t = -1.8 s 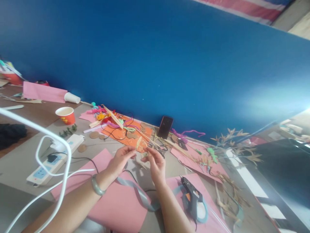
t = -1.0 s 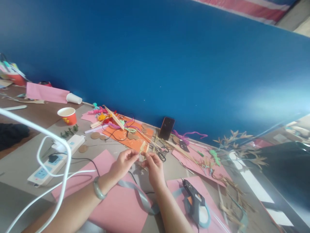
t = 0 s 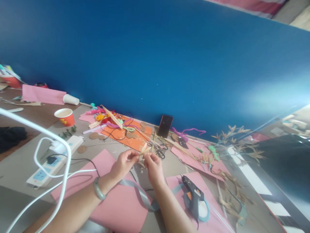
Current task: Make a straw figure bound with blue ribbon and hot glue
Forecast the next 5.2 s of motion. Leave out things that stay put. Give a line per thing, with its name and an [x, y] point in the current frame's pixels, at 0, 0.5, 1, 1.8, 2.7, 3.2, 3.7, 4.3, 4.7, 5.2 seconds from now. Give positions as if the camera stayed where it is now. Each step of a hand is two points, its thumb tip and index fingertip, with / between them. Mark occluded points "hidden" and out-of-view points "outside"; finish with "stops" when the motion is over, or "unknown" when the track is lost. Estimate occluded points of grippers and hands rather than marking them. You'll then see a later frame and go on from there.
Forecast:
left hand: [139, 157]/[139, 156] [138, 154]/[137, 155] [135, 152]/[135, 152] [140, 155]/[139, 157] [139, 154]/[138, 155] [140, 155]/[139, 156] [140, 156]/[138, 158] stops

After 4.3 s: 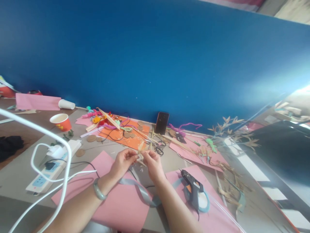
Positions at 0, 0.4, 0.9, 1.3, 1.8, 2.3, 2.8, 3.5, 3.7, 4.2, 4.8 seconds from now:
small tan straw sprig with leaves: [140, 151] [140, 152] [140, 152] [139, 152] [138, 150] [133, 146] [130, 145] [132, 146] [133, 145] [134, 146] [138, 149]
black hot glue gun: [193, 185] [193, 185] [193, 185] [193, 185] [193, 185] [193, 185] [190, 184] [192, 181] [197, 177] [201, 180] [157, 165]
left hand: [138, 156]/[136, 155] [138, 156]/[138, 153] [137, 156]/[137, 155] [137, 156]/[136, 155] [136, 155]/[135, 154] [133, 151]/[132, 151] [131, 148]/[129, 149] [134, 151]/[131, 150] [134, 151]/[132, 150] [134, 151]/[133, 151] [136, 155]/[135, 154]
right hand: [143, 151]/[145, 157] [143, 151]/[145, 158] [142, 151]/[144, 158] [142, 151]/[143, 157] [140, 151]/[141, 155] [139, 158]/[137, 153] [189, 194]/[186, 197] [193, 190]/[198, 199] [201, 189]/[203, 194] [176, 180]/[182, 178] [145, 173]/[147, 176]

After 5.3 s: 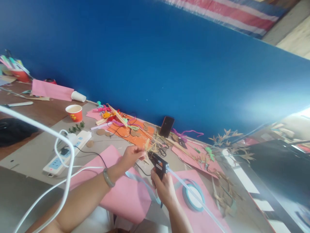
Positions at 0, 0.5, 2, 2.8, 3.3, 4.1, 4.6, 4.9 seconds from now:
black hot glue gun: [160, 164] [160, 164] [159, 164] [172, 165] [190, 176] [189, 180] stops
right hand: [153, 170]/[154, 178] [153, 170]/[154, 179] [152, 169]/[150, 176] [163, 167]/[162, 171] [184, 177]/[189, 190] [151, 153]/[150, 155] [150, 155]/[149, 157] [149, 155]/[149, 157]

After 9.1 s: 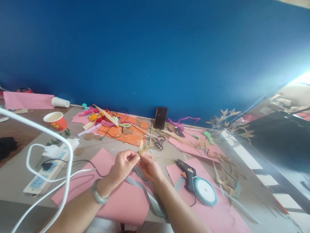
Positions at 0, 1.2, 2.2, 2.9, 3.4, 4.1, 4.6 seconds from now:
small tan straw sprig with leaves: [142, 150] [140, 147] [137, 149] [131, 143] [134, 143] stops
left hand: [139, 156]/[138, 160] [140, 155]/[139, 153] [139, 154]/[139, 156] [133, 147]/[131, 147] [134, 150]/[133, 148] [138, 152]/[136, 150] [136, 148]/[134, 146]
right hand: [142, 154]/[142, 158] [139, 154]/[139, 157] [138, 156]/[138, 159] [160, 154]/[158, 150] [158, 155]/[156, 157] [145, 157]/[149, 152] [147, 145]/[148, 147]

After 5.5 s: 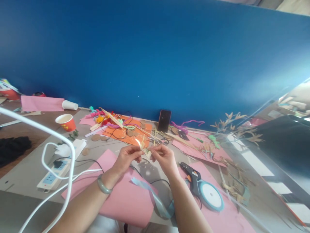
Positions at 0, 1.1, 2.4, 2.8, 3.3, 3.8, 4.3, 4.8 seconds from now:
small tan straw sprig with leaves: [142, 146] [147, 151] [146, 150] [147, 150] [146, 150] [142, 145] stops
left hand: [143, 152]/[142, 151] [147, 158]/[148, 158] [146, 157]/[144, 156] [146, 157]/[146, 157] [146, 157]/[146, 159] [141, 152]/[141, 153] stops
right hand: [151, 149]/[153, 151] [150, 152]/[153, 145] [150, 150]/[153, 154] [150, 150]/[154, 154] [150, 150]/[153, 152] [160, 147]/[160, 148] [191, 179]/[198, 187] [192, 180]/[199, 184]

